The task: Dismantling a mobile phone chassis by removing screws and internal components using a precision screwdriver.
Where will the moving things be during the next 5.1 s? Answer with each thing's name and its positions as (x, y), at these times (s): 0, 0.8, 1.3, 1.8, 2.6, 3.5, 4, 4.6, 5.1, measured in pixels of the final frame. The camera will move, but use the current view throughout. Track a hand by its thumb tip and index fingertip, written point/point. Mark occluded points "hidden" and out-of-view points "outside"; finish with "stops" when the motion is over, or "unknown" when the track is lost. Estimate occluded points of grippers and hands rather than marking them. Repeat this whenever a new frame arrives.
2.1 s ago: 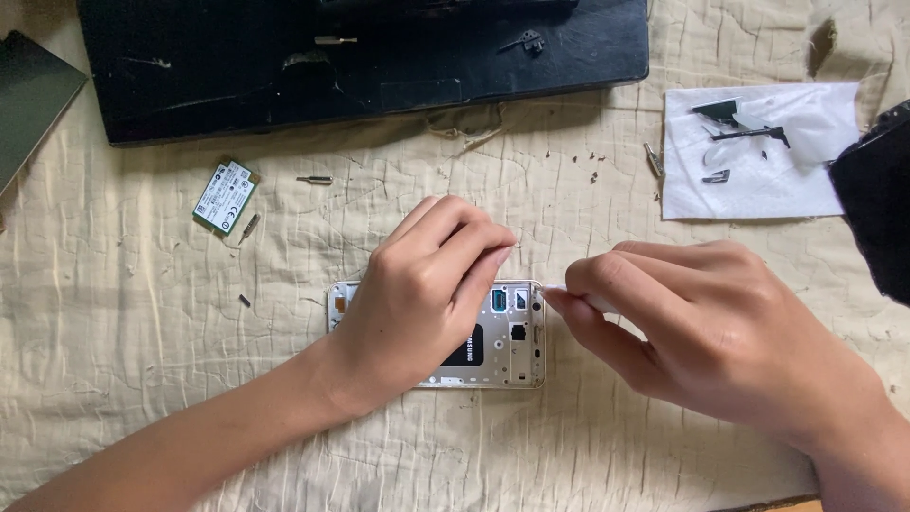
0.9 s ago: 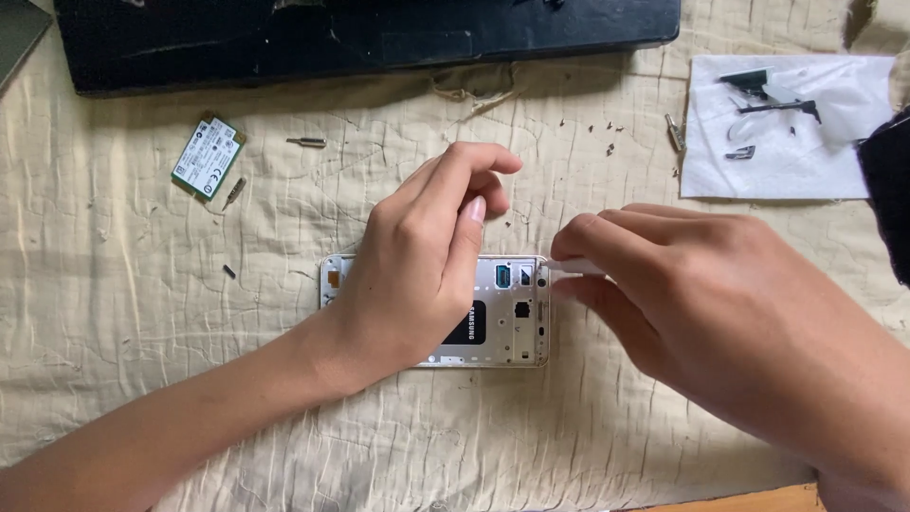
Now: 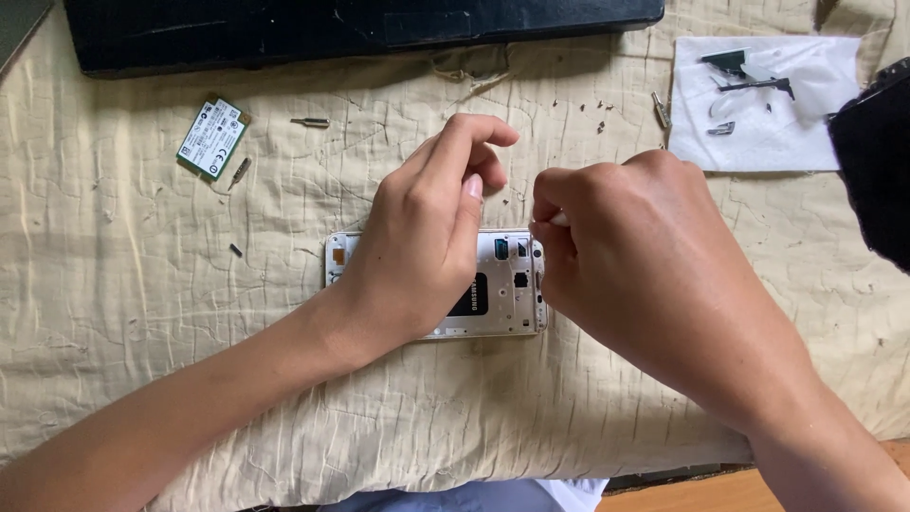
white precision screwdriver: (559, 219) (716, 115) (624, 137) (564, 219) (577, 216) (564, 228) (494, 263) (477, 246) (469, 242)
left hand: (466, 187)/(508, 142) (514, 204)/(510, 202) (511, 184)/(504, 188) (441, 208)/(429, 206) (456, 204)/(451, 189) (415, 201)/(392, 175) (426, 252)/(393, 217) (417, 244)/(396, 230) (416, 240)/(409, 223)
right hand: (590, 221)/(597, 276) (641, 111)/(657, 94) (558, 139)/(569, 141) (512, 222)/(515, 232) (528, 210)/(533, 213) (519, 227)/(515, 228) (513, 259)/(503, 255) (504, 258)/(485, 244) (496, 261)/(474, 228)

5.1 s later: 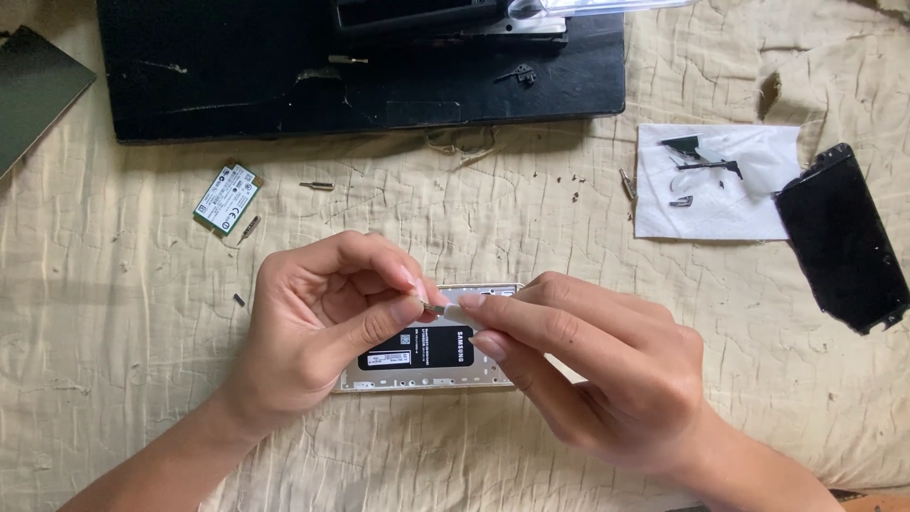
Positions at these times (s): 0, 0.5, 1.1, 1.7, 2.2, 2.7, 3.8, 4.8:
white precision screwdriver: (464, 314) (463, 314) (460, 312) (462, 312) (519, 335) (575, 306) (548, 318) (528, 316)
silver Samsung phone chassis: (425, 338) (425, 338) (425, 338) (425, 338) (425, 338) (431, 334) (462, 270) (462, 272)
left hand: (417, 307)/(411, 293) (411, 300)/(404, 286) (416, 298)/(415, 282) (419, 300)/(420, 280) (400, 367)/(411, 279) (369, 421)/(388, 280) (426, 332)/(414, 220) (429, 329)/(420, 221)
right hand: (486, 332)/(468, 303) (484, 331)/(474, 300) (479, 329)/(470, 299) (479, 327)/(470, 297) (539, 339)/(530, 311) (561, 304)/(576, 290) (506, 306)/(535, 322) (490, 318)/(514, 317)

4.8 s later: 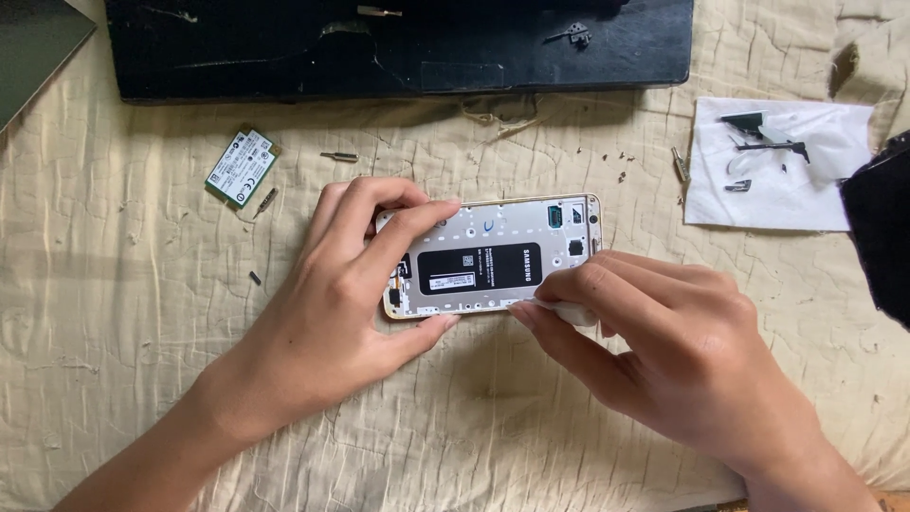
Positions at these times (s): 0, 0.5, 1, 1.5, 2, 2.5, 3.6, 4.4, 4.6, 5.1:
white precision screwdriver: (569, 313) (566, 324) (560, 314) (562, 327) (539, 314) hidden hidden (560, 321) (558, 330) hidden
left hand: (452, 320)/(448, 203) (565, 339)/(548, 314) (518, 311)/(538, 328) (535, 313)/(550, 313) (532, 326)/(543, 329) (532, 308)/(537, 326) (526, 318)/(569, 316) (528, 315)/(571, 313) (550, 327)/(541, 316) (518, 306)/(549, 326)
right hand: (525, 313)/(553, 313) (495, 330)/(604, 354) (538, 329)/(570, 313) (513, 366)/(614, 366) (538, 347)/(559, 338) (513, 364)/(552, 314) (560, 342)/(565, 335) (550, 326)/(583, 326) (548, 328)/(577, 339) (563, 339)/(566, 345)

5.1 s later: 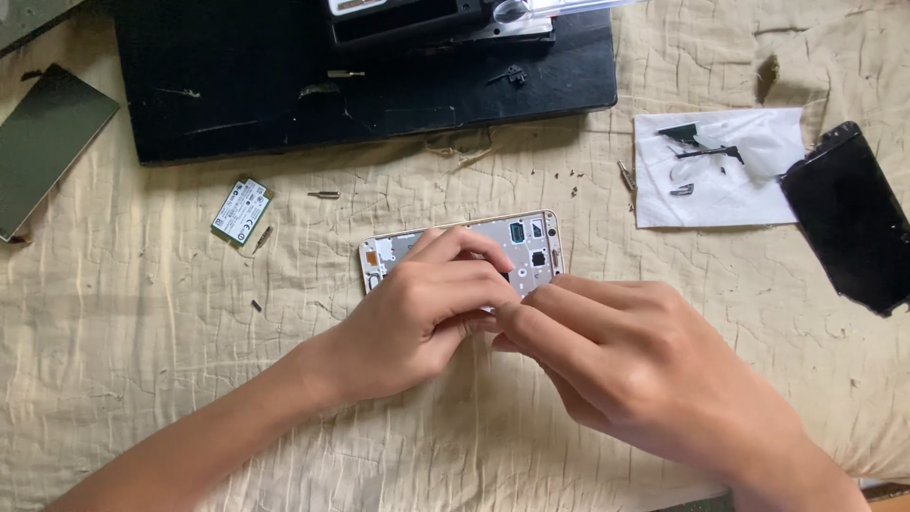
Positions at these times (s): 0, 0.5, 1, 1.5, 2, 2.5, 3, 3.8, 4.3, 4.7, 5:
left hand: (485, 309)/(511, 324) (513, 329)/(510, 314) (513, 332)/(502, 320) (515, 331)/(500, 309) (508, 305)/(519, 260) (516, 344)/(521, 246) (510, 346)/(525, 249) (490, 328)/(521, 293) (477, 311)/(484, 328) (511, 318)/(502, 306) (506, 314)/(495, 307)
right hand: (517, 331)/(518, 336) (551, 319)/(485, 292) (526, 313)/(502, 331) (547, 317)/(519, 324) (504, 326)/(500, 320) (531, 342)/(499, 329) (514, 339)/(509, 324) (525, 318)/(515, 310) (534, 345)/(496, 340) (564, 335)/(515, 328) (507, 306)/(529, 341)

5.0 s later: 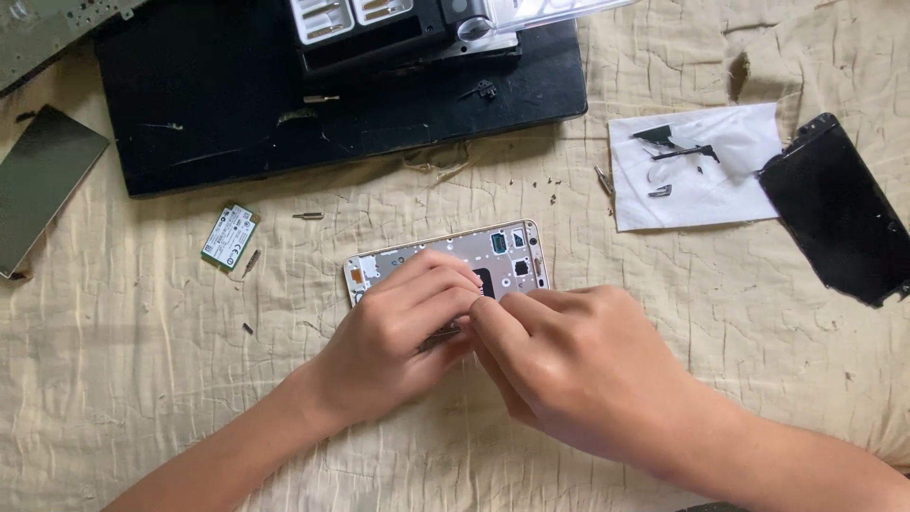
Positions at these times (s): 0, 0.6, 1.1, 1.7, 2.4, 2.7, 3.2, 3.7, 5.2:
white precision screwdriver: hidden hidden hidden hidden hidden (473, 332) (477, 334) (481, 335) (617, 190)
left hand: (490, 325)/(479, 319) (478, 311)/(484, 325) (483, 333)/(481, 326) (483, 330)/(488, 329) (477, 316)/(472, 334) (472, 320)/(476, 326) (482, 317)/(481, 327) (477, 320)/(481, 325) (481, 317)/(486, 300)
right hand: (490, 317)/(512, 351) (495, 334)/(498, 343) (466, 338)/(514, 373) (458, 365)/(492, 350) (453, 362)/(481, 349) (454, 345)/(508, 358) (466, 359)/(465, 328) (435, 378)/(532, 373) (582, 161)/(613, 183)

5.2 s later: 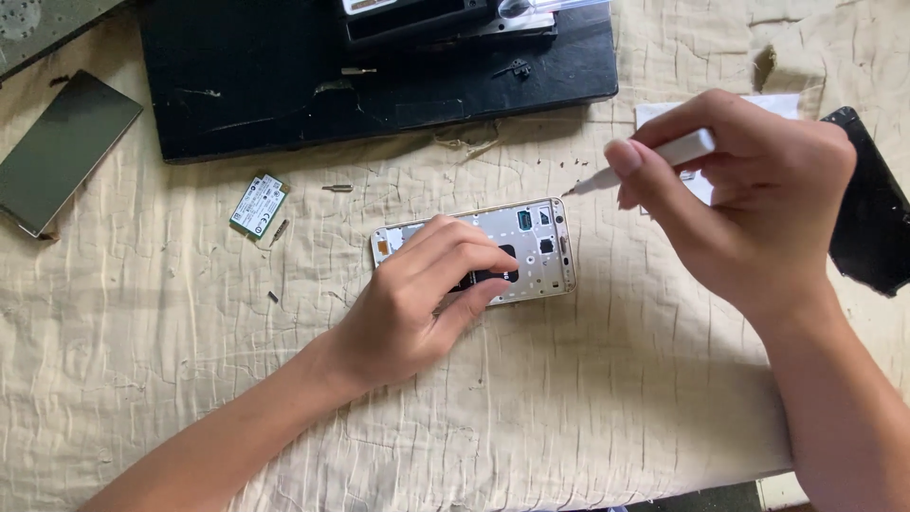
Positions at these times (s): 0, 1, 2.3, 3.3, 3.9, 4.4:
white precision screwdriver: (643, 165) (556, 267) (552, 265) (550, 261) (553, 248) (577, 238)
left hand: (504, 287)/(511, 270) (478, 270)/(487, 252) (482, 278)/(489, 266) (478, 270)/(484, 256) (493, 309)/(484, 206) (496, 300)/(490, 213)
right hand: (610, 135)/(639, 158) (527, 277)/(545, 254) (528, 269)/(542, 255) (526, 268)/(539, 253) (530, 261)/(549, 241) (547, 245)/(569, 234)

